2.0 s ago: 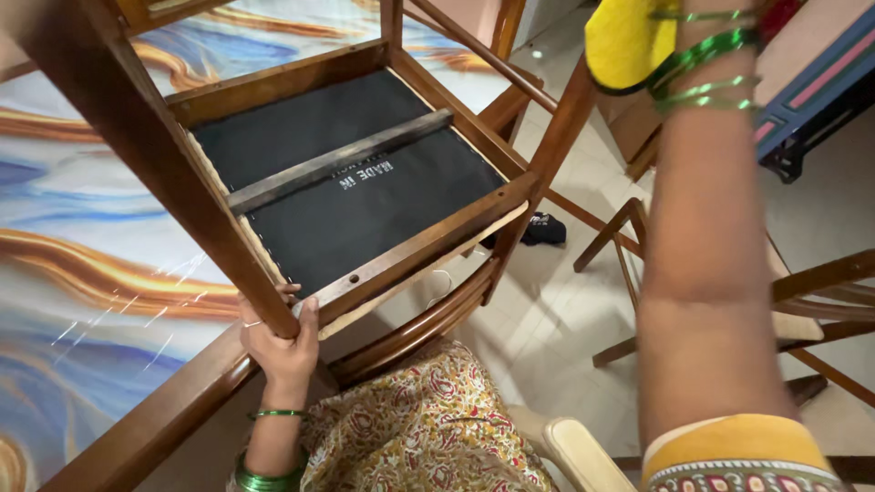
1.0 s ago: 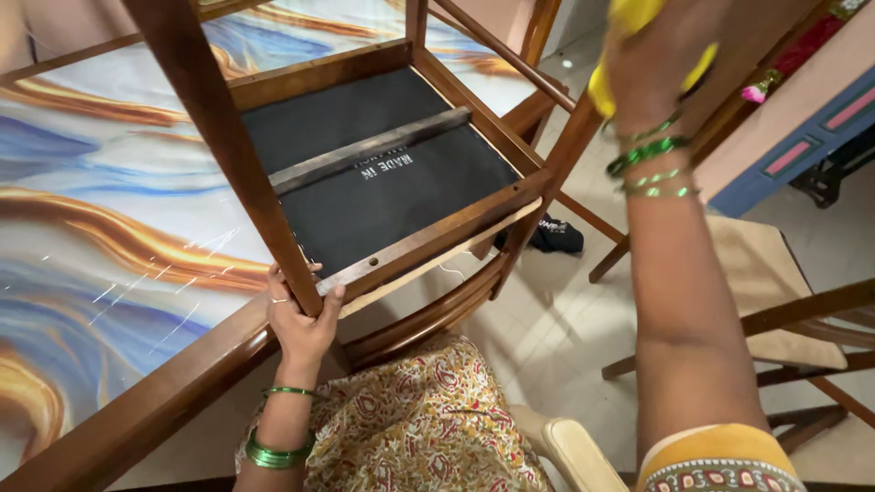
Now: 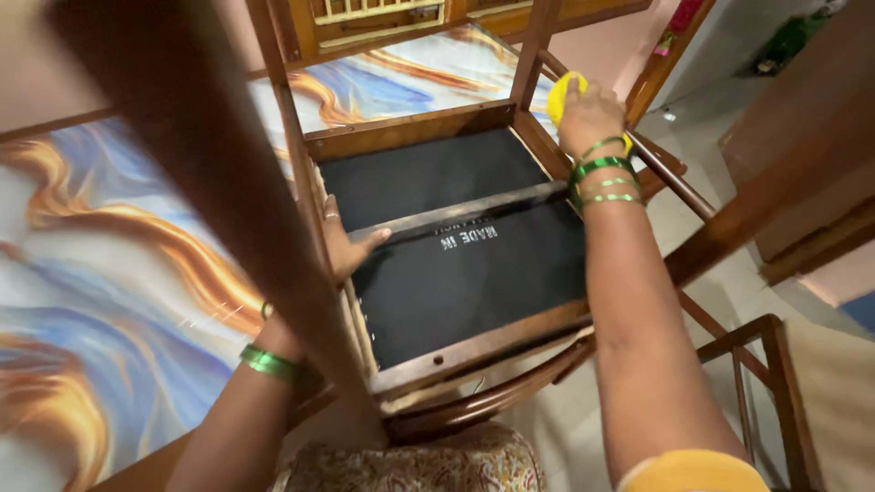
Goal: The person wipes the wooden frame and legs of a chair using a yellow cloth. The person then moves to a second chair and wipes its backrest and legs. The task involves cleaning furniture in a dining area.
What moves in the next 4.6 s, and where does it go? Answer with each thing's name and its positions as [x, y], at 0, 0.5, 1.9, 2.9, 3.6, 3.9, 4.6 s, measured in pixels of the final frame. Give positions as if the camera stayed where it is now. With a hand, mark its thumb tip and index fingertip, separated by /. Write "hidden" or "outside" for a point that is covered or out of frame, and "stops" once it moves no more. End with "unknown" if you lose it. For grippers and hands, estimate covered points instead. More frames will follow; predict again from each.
yellow cleaning cloth: [576, 107] [537, 95] [452, 159] [505, 168] [529, 155] [539, 150] [535, 124]
left hand: [388, 227]/[327, 191] [382, 234]/[328, 193] [349, 231]/[329, 192] [371, 238]/[344, 190] [360, 231]/[335, 188] [359, 228]/[340, 193] [351, 226]/[324, 185]
right hand: [573, 116]/[579, 77] [513, 110]/[513, 82] [389, 170]/[390, 155] [497, 198]/[498, 187] [453, 119]/[445, 101] [487, 150]/[487, 136] [501, 154]/[501, 142]

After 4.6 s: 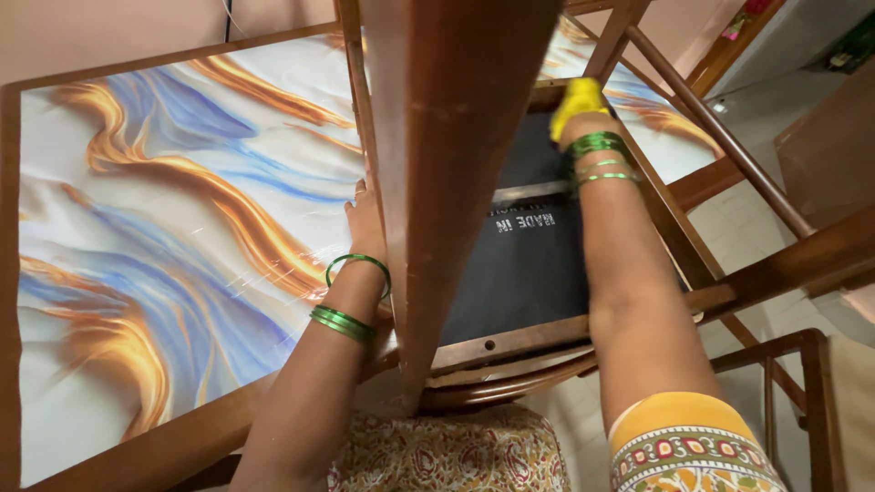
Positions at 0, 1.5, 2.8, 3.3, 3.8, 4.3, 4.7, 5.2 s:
yellow cleaning cloth: [580, 104] hidden [554, 120] [575, 157] [598, 196] [453, 272] [606, 221] [443, 253]
left hand: [408, 204]/[382, 167] [403, 205]/[388, 180] [400, 229]/[384, 187] [395, 220]/[382, 196] [390, 229]/[367, 199] [410, 252]/[397, 224] [400, 298]/[369, 261] [401, 304]/[370, 273]
right hand: [546, 135]/[545, 125] [455, 107]/[451, 108] [547, 156]/[552, 142] [432, 206]/[428, 195] [592, 237]/[593, 222] [474, 302]/[447, 284] [612, 239]/[625, 227] [468, 277]/[460, 260]

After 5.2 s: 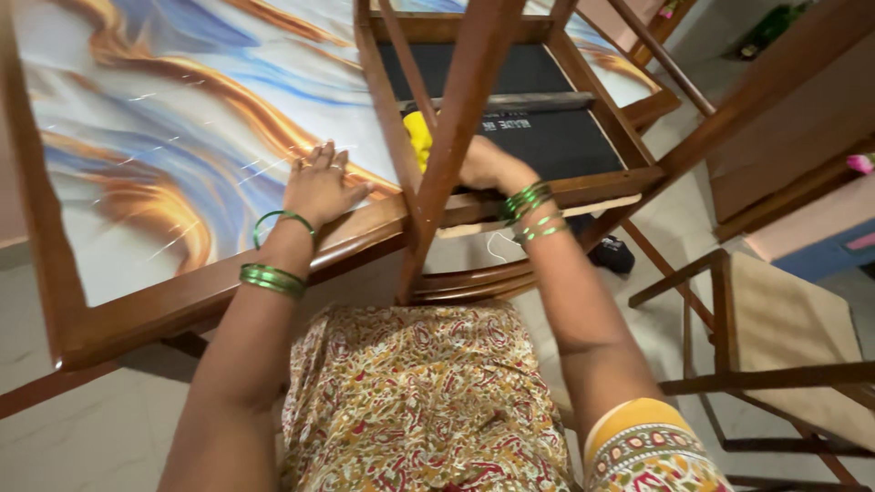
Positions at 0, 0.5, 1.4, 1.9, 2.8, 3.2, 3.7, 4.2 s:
yellow cleaning cloth: [421, 139] [590, 220] [613, 223] [544, 185] [461, 254] [596, 222] [473, 252] [575, 232]
left hand: [372, 185]/[344, 149] [366, 197]/[334, 163] [391, 187]/[382, 158] [396, 188]/[382, 164] stops
right hand: [442, 168]/[437, 150] [622, 212]/[633, 208] [636, 213]/[649, 207] [526, 222]/[546, 185] [459, 276]/[450, 259] [581, 236]/[593, 219] [462, 281]/[461, 258] [575, 236]/[584, 218]

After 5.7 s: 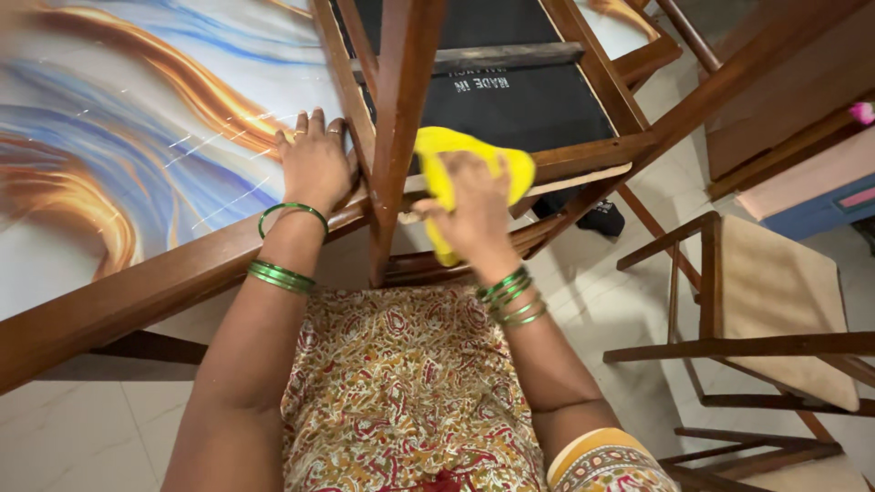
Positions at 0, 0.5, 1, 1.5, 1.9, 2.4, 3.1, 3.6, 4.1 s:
yellow cleaning cloth: [465, 178] [588, 163] [474, 171] [582, 172] [447, 189] [583, 178] [444, 192] [582, 173] [443, 190]
left hand: [351, 151]/[338, 119] [348, 148]/[336, 116] [350, 146]/[338, 115] [347, 145]/[337, 113] [349, 144]/[338, 113] [347, 147]/[337, 114] [347, 144]/[335, 110] [343, 142]/[331, 108] [343, 135]/[334, 101]
right hand: [415, 201]/[445, 157] [559, 138]/[585, 131] [429, 210]/[447, 157] [579, 140]/[581, 142] [401, 184]/[406, 167] [590, 124]/[595, 134] [408, 165]/[411, 171] [596, 131]/[597, 148] [417, 158]/[422, 161]

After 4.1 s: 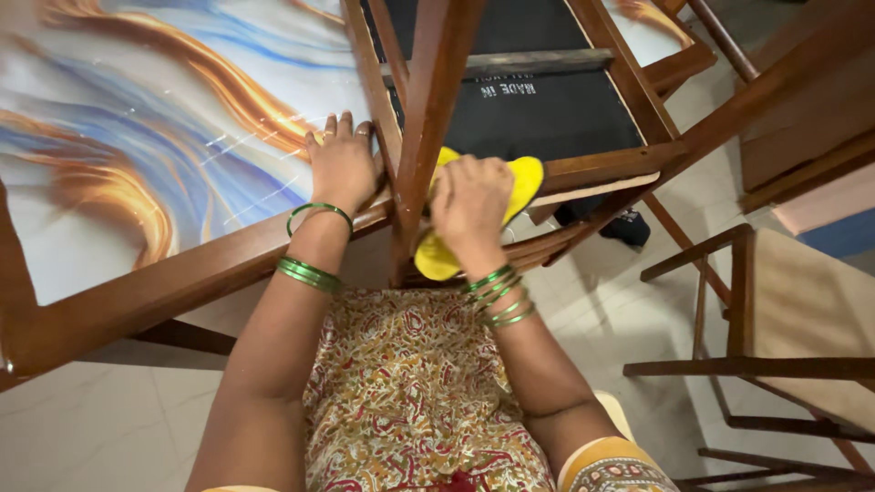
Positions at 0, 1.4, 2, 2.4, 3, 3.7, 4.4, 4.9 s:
yellow cleaning cloth: [474, 205] [493, 195] [545, 198] [473, 194] [603, 180] [588, 172] [600, 176] [596, 93]
right hand: [449, 175]/[454, 177] [483, 168]/[486, 173] [528, 158]/[530, 164] [457, 170]/[465, 172] [588, 143]/[588, 151] [577, 159]/[585, 136] [661, 107]/[647, 62] [639, 82]/[636, 66]

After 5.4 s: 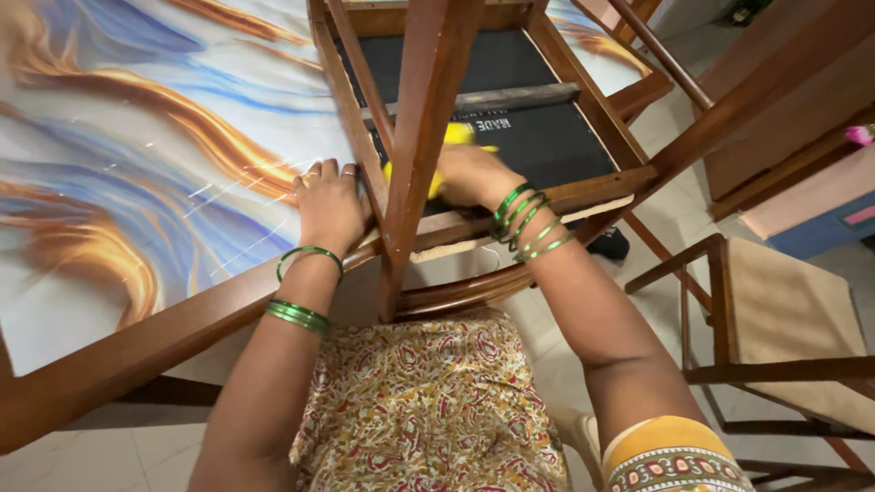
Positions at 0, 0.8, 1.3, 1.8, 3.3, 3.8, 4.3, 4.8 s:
yellow cleaning cloth: [440, 153] [492, 110] [531, 81] hidden [555, 19] [464, 25] [373, 30] [507, 80]
left hand: [361, 194]/[351, 168] [359, 192]/[349, 166] [360, 190]/[346, 166] [360, 189]/[349, 164] [365, 194]/[360, 152] [369, 180]/[364, 142] [379, 177]/[372, 138] [390, 182]/[385, 147]
right hand: [440, 173]/[424, 160] [474, 143]/[473, 122] [536, 97]/[544, 84] [416, 162]/[424, 152] [546, 36]/[552, 31] outside [384, 59]/[374, 45] [528, 64]/[516, 62]

